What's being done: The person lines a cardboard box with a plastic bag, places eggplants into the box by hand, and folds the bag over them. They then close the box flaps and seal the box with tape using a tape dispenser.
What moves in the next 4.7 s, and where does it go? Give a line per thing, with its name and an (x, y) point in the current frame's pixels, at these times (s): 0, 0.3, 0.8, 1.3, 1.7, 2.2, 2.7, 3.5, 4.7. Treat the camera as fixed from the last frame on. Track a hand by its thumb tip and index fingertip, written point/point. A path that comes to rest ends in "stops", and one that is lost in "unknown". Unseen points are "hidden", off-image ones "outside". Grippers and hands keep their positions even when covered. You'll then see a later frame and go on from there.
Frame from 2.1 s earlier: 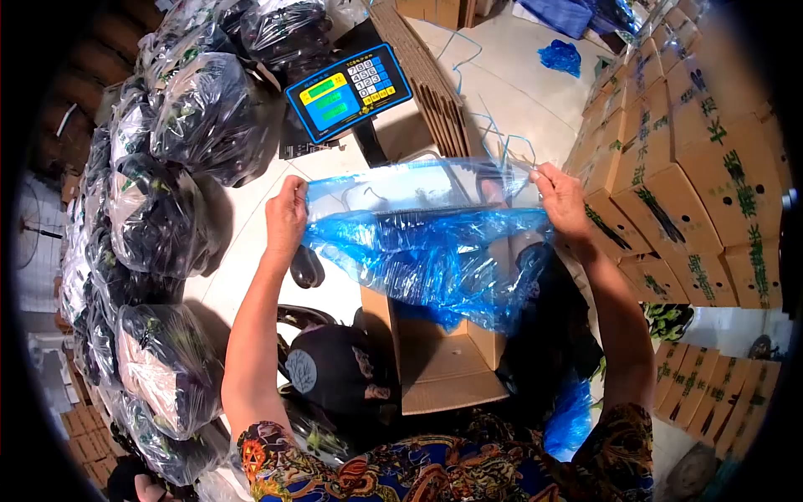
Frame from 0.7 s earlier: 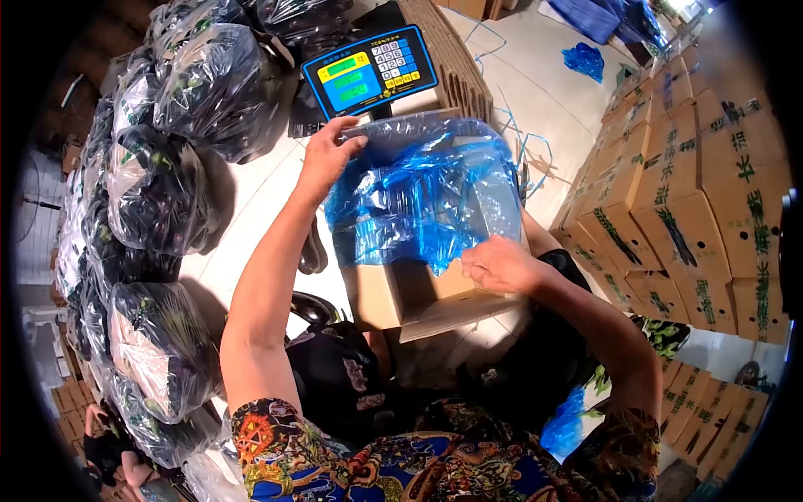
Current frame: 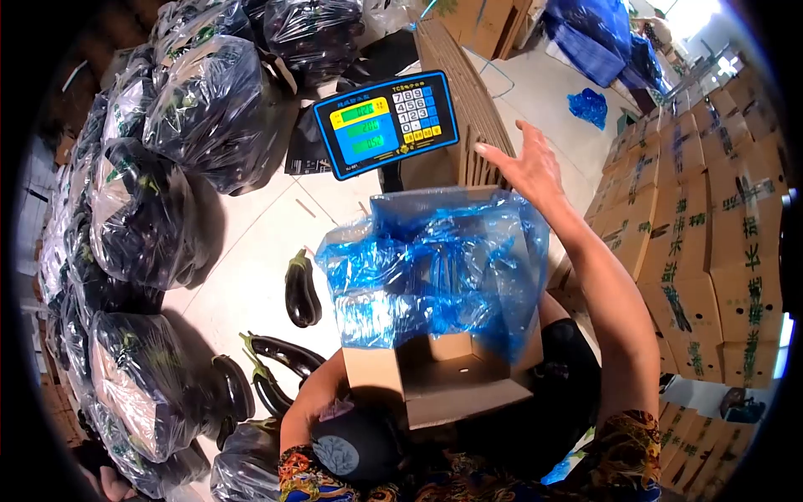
blue plastic liner bag: (433, 274) (433, 274) (433, 274) (433, 274) (441, 319) (438, 386) (441, 324) (430, 348) (444, 344)
open cardboard box: (439, 339) (439, 339) (439, 339) (439, 339) (439, 339) (439, 339) (439, 339) (435, 336) (447, 355)
digital scale with blue display: (385, 123) (382, 126) (389, 161) stops
left hand: (364, 341)/(365, 330) (353, 355)/(354, 345) (366, 337)/(368, 327) (290, 313)/(289, 295) (407, 372)/(429, 343) (363, 482)/(367, 476) (326, 403)/(318, 379) (330, 385)/(334, 391) (348, 346)/(352, 351)
right hand: (481, 148)/(525, 122) (452, 123)/(493, 115) (468, 144)/(491, 111) (485, 253)/(490, 216) (467, 385)/(456, 364) (457, 483)/(449, 484) (446, 435)/(443, 428) (469, 370)/(466, 350) (437, 381)/(436, 367)

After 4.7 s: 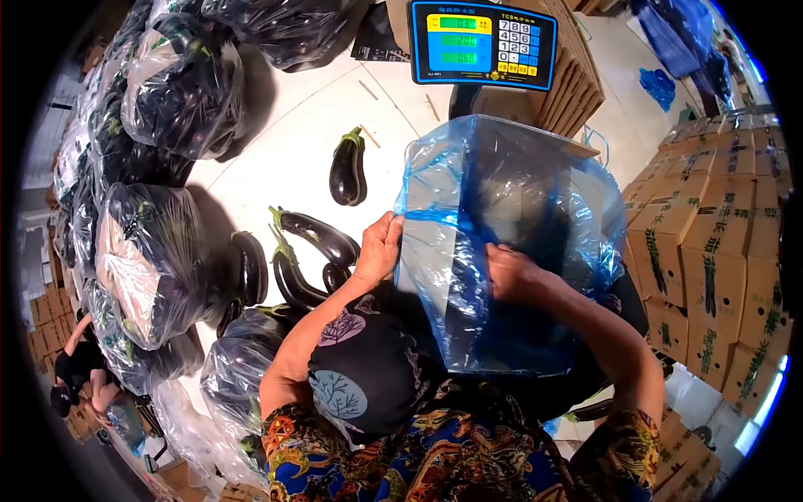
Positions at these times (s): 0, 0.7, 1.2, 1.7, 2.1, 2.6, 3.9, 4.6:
blue plastic liner bag: (502, 238) (509, 239) (523, 198) (522, 213) (523, 195) (527, 197) (528, 224) (517, 230)
open cardboard box: (504, 248) (512, 251) (524, 230) stops
plump purple eggplant: hidden hidden hidden hidden (268, 456) (256, 452) (347, 376) (274, 384)
left hand: (401, 219)/(401, 227) (415, 228)/(422, 233) (342, 249)/(343, 240) (270, 428)/(262, 418) (243, 452)/(231, 445) (268, 455)/(250, 455) (352, 387)/(340, 362) (246, 440)/(182, 395)
right hand: (484, 278)/(484, 265) (472, 224)/(474, 210) (468, 278)/(462, 270) (481, 273)/(484, 265) (500, 278)/(494, 266) (504, 284)/(496, 270) (496, 310)/(492, 293) (478, 395)/(465, 311)

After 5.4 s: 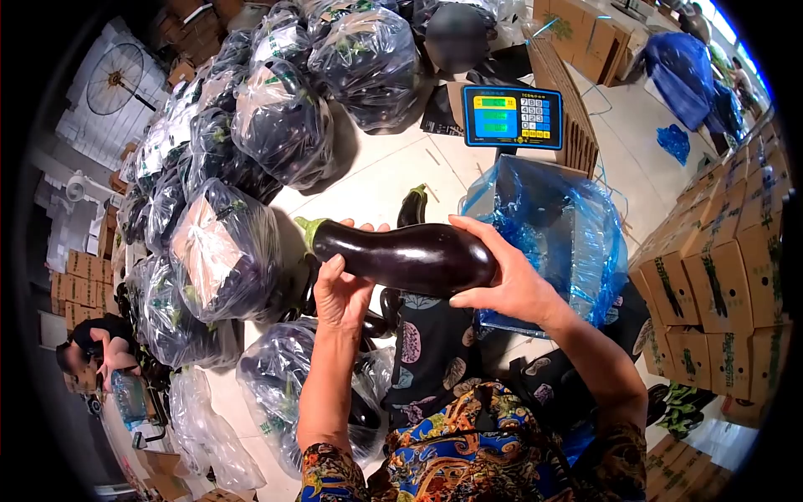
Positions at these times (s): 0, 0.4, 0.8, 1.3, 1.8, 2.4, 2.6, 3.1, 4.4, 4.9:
plump purple eggplant: (404, 256) (506, 238) (536, 262) (507, 278) (501, 290) hidden hidden hidden hidden (529, 267)
long dark eggplant: hidden hidden hidden hidden hidden hidden (304, 436) (304, 420) (486, 254) (518, 265)
left hand: (341, 259)/(352, 221) (487, 208)/(496, 169) (404, 256)/(409, 247) (335, 336)/(339, 324) (352, 325)/(354, 316) (286, 417)/(290, 426) (301, 440)/(299, 445) (315, 427)/(291, 414) (444, 240)/(454, 191) (543, 243)/(516, 222)
right hand: (456, 302)/(454, 220) (513, 236)/(483, 228) (529, 244)/(524, 258) (502, 257)/(494, 258) (498, 280)/(506, 271) (513, 274)/(512, 265) (513, 271)/(516, 267) (514, 273)/(512, 267) (525, 324)/(530, 261) (577, 281)/(586, 253)

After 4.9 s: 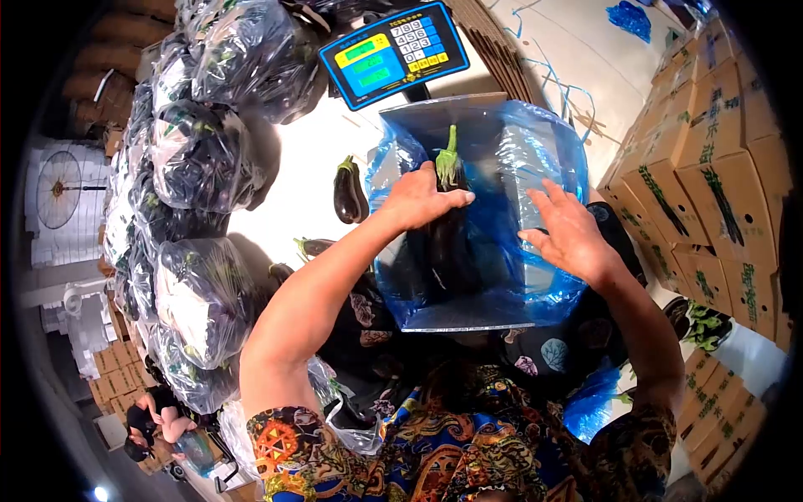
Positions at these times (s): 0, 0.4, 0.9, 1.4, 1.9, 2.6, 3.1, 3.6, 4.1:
long dark eggplant: (448, 232) (483, 231) (477, 233) (466, 229) (485, 229) (487, 235) (477, 212) (485, 218) (485, 218)
left hand: (469, 198)/(436, 176) (512, 189)/(471, 174) (512, 185)/(464, 171) (486, 180)/(444, 172) (500, 201)/(467, 203) (468, 215)/(473, 200) (317, 428)/(323, 436) (313, 432)/(315, 427) (315, 428)/(298, 414)
right hand: (530, 234)/(536, 193) (525, 238)/(529, 201) (522, 241)/(520, 195) (526, 240)/(515, 200) (525, 242)/(521, 207) (528, 236)/(527, 213) (497, 256)/(491, 250) (503, 199)/(494, 192) (620, 147)/(625, 152)

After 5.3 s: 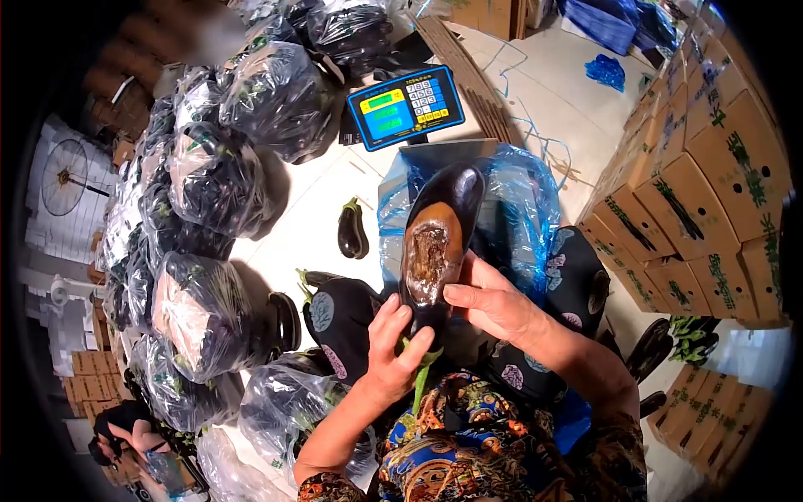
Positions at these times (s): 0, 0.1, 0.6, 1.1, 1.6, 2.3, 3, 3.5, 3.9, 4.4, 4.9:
eggplant with a brown rotten patch: (438, 248) (445, 247) (503, 235) (672, 434) (652, 441) hidden hidden hidden hidden hidden hidden
thick curved eggplant: hidden hidden hidden hidden hidden hidden hidden (334, 487) (259, 496) (306, 392) (373, 288)
left hand: (435, 343)/(429, 331) (427, 347)/(428, 321) (486, 344)/(447, 279) (581, 411)/(596, 386) (397, 436)/(397, 405) outside/(339, 495) (319, 473)/(291, 467) (314, 494)/(302, 484) (199, 485)/(185, 473) (262, 440)/(203, 363) (399, 343)/(353, 277)
right hand: (446, 289)/(427, 243) (454, 286)/(435, 243) (495, 336)/(494, 244) (640, 433)/(652, 418) (643, 394)/(644, 378) (384, 467)/(361, 459) (350, 490)/(336, 481) (351, 491)/(340, 482) (299, 500)/(279, 469) (372, 426)/(313, 331) (366, 275)/(365, 256)

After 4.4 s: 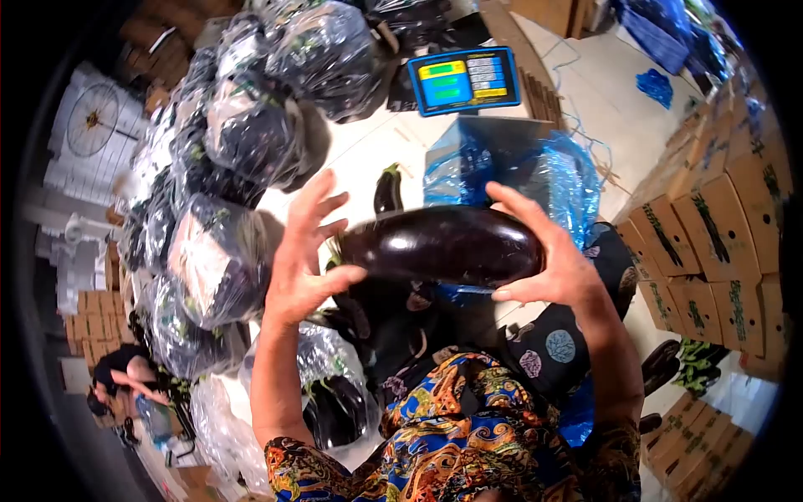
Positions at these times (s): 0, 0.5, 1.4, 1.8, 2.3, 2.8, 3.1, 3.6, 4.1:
thick curved eggplant: (442, 246) (537, 185) (505, 223) (511, 226) stops
eggplant with a thin scar: hidden hidden hidden hidden hidden (301, 367) (298, 378) (285, 369) (372, 264)
open clear plastic sack of eggplants: (324, 389) (324, 389) (324, 389) (274, 386) (274, 394) (275, 393) (264, 393) (293, 391) (293, 391)
left hand: (367, 280)/(325, 175) (546, 236)/(511, 173) (318, 417)/(321, 423) (306, 369)/(283, 361) (286, 343)/(287, 336) (298, 371)/(268, 358) (294, 374)/(272, 365) (264, 415)/(280, 375) (308, 286)/(372, 282)
right hand: (501, 300)/(491, 187) (546, 168)/(532, 159) (481, 206)/(493, 191) (443, 213)/(443, 203) (313, 382)/(302, 328) (313, 368)/(305, 357) (318, 378)/(312, 371) (314, 336)/(300, 332) (430, 234)/(413, 224)

